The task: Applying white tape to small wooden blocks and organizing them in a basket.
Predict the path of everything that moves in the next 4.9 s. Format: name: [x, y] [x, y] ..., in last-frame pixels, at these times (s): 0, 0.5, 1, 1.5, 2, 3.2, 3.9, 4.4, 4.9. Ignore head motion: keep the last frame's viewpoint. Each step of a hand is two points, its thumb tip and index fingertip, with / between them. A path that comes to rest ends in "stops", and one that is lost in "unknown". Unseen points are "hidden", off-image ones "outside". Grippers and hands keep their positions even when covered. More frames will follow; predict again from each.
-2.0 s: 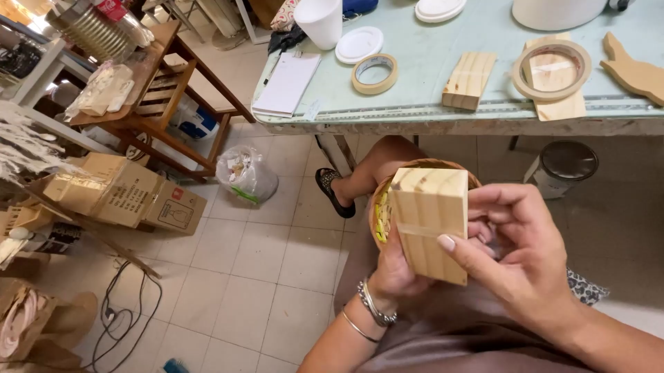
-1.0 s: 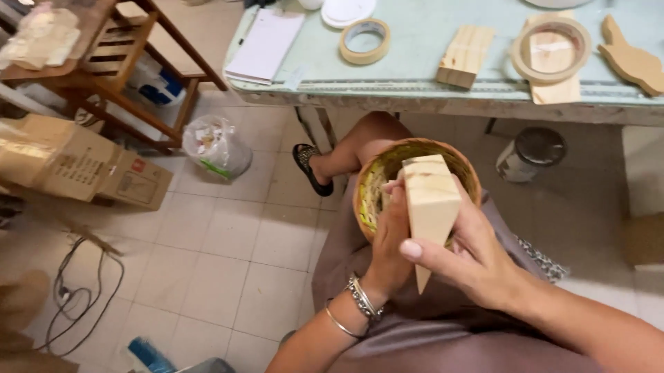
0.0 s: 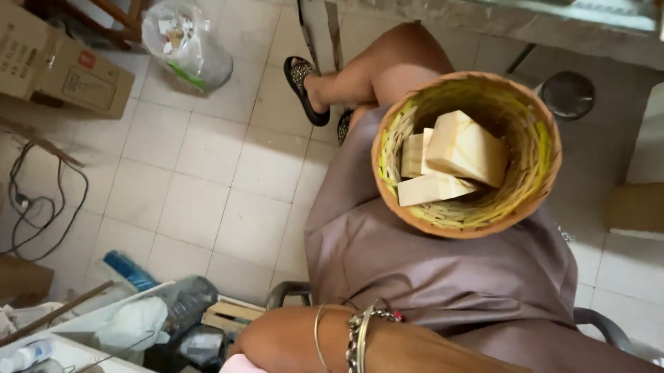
wooden wedge block with tan backing: [433, 190] [433, 190] [433, 190] [438, 162] [422, 127] [452, 122] [457, 132] [483, 108] [562, 102]
plain wooden wedge block: [467, 149] [443, 146] [490, 108] [494, 129] [504, 124] [533, 113] [497, 146] [529, 128] [529, 128]
strip of white tape: hidden hidden hidden hidden [439, 105] [456, 102] [458, 104] [484, 92] [556, 80]

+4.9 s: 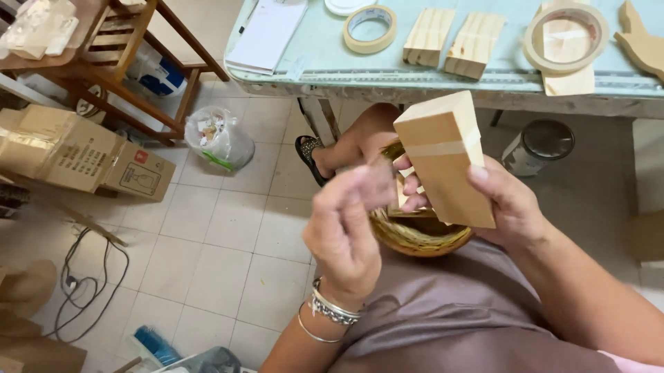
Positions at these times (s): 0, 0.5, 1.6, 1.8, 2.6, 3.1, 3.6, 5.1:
wooden wedge block with tan backing: [448, 161] [477, 178] [485, 196] [485, 196] [484, 211] [508, 200] [511, 203] [481, 230]
strip of white tape: [442, 148] [469, 161] [479, 223] [476, 222] [458, 203] [446, 195] [433, 198] [449, 203]
left hand: [363, 188]/[371, 170] [443, 341]/[479, 332] [461, 230]/[458, 221] [457, 225]/[457, 214] [436, 216]/[439, 211] [410, 206]/[414, 201] [383, 188]/[387, 183] [450, 255]/[424, 213]
right hand: [473, 171]/[416, 149] [515, 166]/[443, 155] [454, 245]/[496, 172] [453, 241]/[494, 170] [515, 220]/[467, 190] [546, 198]/[490, 171] [546, 214]/[498, 188] [512, 242]/[507, 219]

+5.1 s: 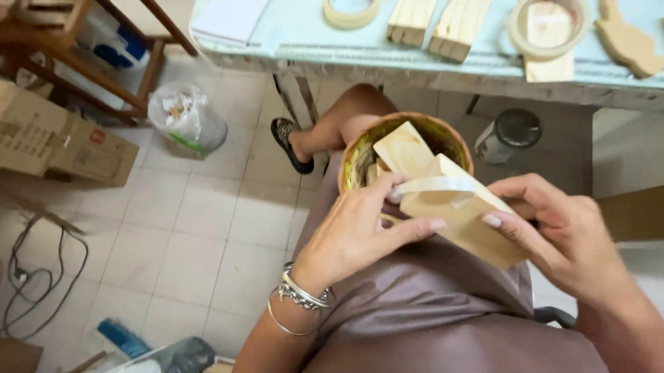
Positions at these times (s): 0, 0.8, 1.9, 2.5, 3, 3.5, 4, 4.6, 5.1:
wooden wedge block with tan backing: [464, 212] [440, 204] [435, 214] [406, 248] [407, 243] [413, 239] [414, 232] [416, 237] [421, 236]
strip of white tape: [434, 184] [433, 186] [472, 229] [479, 238] [433, 239] [412, 241] [424, 244] [413, 246] [416, 255]
left hand: [435, 237]/[407, 196] [449, 217]/[414, 169] [432, 219]/[418, 168] [392, 223]/[393, 196] [385, 212]/[407, 185] [400, 235]/[397, 203] [418, 267]/[415, 236] [402, 251]/[411, 240] [430, 274]/[410, 246]
right hand: [492, 224]/[487, 202] [475, 174]/[483, 165] [539, 295]/[516, 288] [493, 258]/[505, 276] [439, 264]/[461, 272] [423, 255]/[448, 264] [439, 259]/[455, 262] stops

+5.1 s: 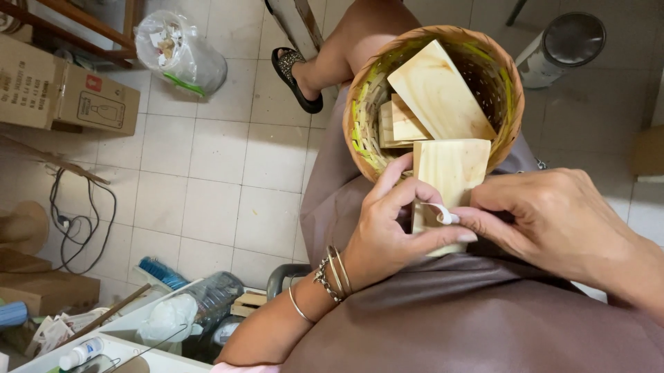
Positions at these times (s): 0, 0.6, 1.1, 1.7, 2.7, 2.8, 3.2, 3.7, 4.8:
wooden wedge block with tan backing: [449, 192] [446, 195] [450, 198] [453, 200] [455, 202] [455, 202] [459, 202] [455, 203] [451, 205]
strip of white tape: [442, 213] [458, 209] [451, 209] [447, 207] [449, 207] [450, 205] [452, 207] [448, 205] [445, 203]
left hand: [460, 239]/[435, 205] [440, 224]/[432, 218] [432, 221]/[417, 214] [420, 214]/[409, 206] [428, 213]/[410, 198] [425, 207]/[405, 203] [423, 215]/[409, 198] [416, 213]/[400, 195] [410, 208]/[395, 193]
right hand: [473, 217]/[488, 219] [511, 218]/[495, 202] [497, 221]/[507, 229] [492, 221]/[489, 221] [499, 219]/[493, 220] [498, 218]/[495, 220] [509, 214]/[500, 226] [501, 213]/[497, 225] [498, 208]/[490, 222]

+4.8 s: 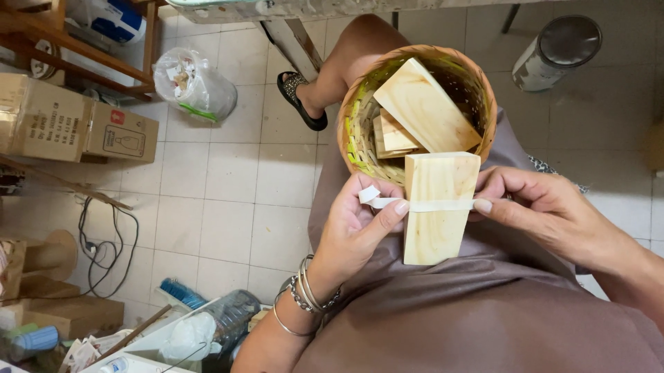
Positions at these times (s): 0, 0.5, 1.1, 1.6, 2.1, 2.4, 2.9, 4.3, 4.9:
wooden wedge block with tan backing: [439, 207] [441, 207] [438, 206] [438, 206] [441, 206] [442, 205] [445, 203] [426, 190] [412, 186]
strip of white tape: [433, 205] [435, 209] [432, 211] [432, 210] [434, 210] [435, 211] [438, 209] [419, 195] [416, 194]
left hand: [398, 212]/[385, 198] [401, 213]/[387, 202] [399, 216]/[382, 207] [397, 215]/[379, 207] [398, 212]/[378, 203] [399, 214]/[384, 198] [403, 216]/[392, 187] [376, 191]/[360, 147] [391, 200]/[375, 178]
right hand: [484, 208]/[478, 222] [490, 214]/[481, 224] [484, 214]/[481, 227] [485, 214]/[476, 224] [483, 213]/[479, 222] [484, 216]/[485, 223] [485, 214]/[492, 222] [465, 207]/[465, 216] [462, 212]/[444, 203]

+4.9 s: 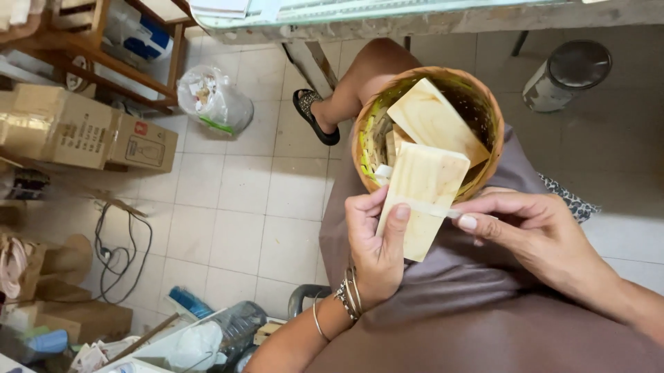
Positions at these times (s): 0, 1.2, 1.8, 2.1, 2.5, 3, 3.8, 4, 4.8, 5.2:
wooden wedge block with tan backing: [422, 200] [425, 208] [430, 211] [436, 211] [444, 200] [447, 199] [423, 199] [413, 195] [430, 197] [417, 200]
strip of white tape: [425, 207] [430, 221] [436, 228] [440, 234] [439, 228] [439, 230] [428, 229] [417, 214] [420, 227] [406, 208]
left hand: [402, 212]/[387, 191] [397, 213]/[391, 197] [400, 213]/[397, 198] [405, 215]/[406, 199] [435, 235]/[425, 184] [436, 239]/[425, 181] [414, 234]/[431, 192] [394, 215]/[444, 192] [411, 229]/[439, 196] [383, 214]/[450, 190]
right hand: [471, 225]/[453, 217] [465, 231]/[471, 219] [463, 234]/[460, 229] [462, 239]/[456, 227] [467, 237]/[459, 222] [464, 234]/[459, 232] [467, 228]/[451, 213] [475, 223]/[455, 215] [453, 227]/[463, 231] [501, 206]/[511, 160]

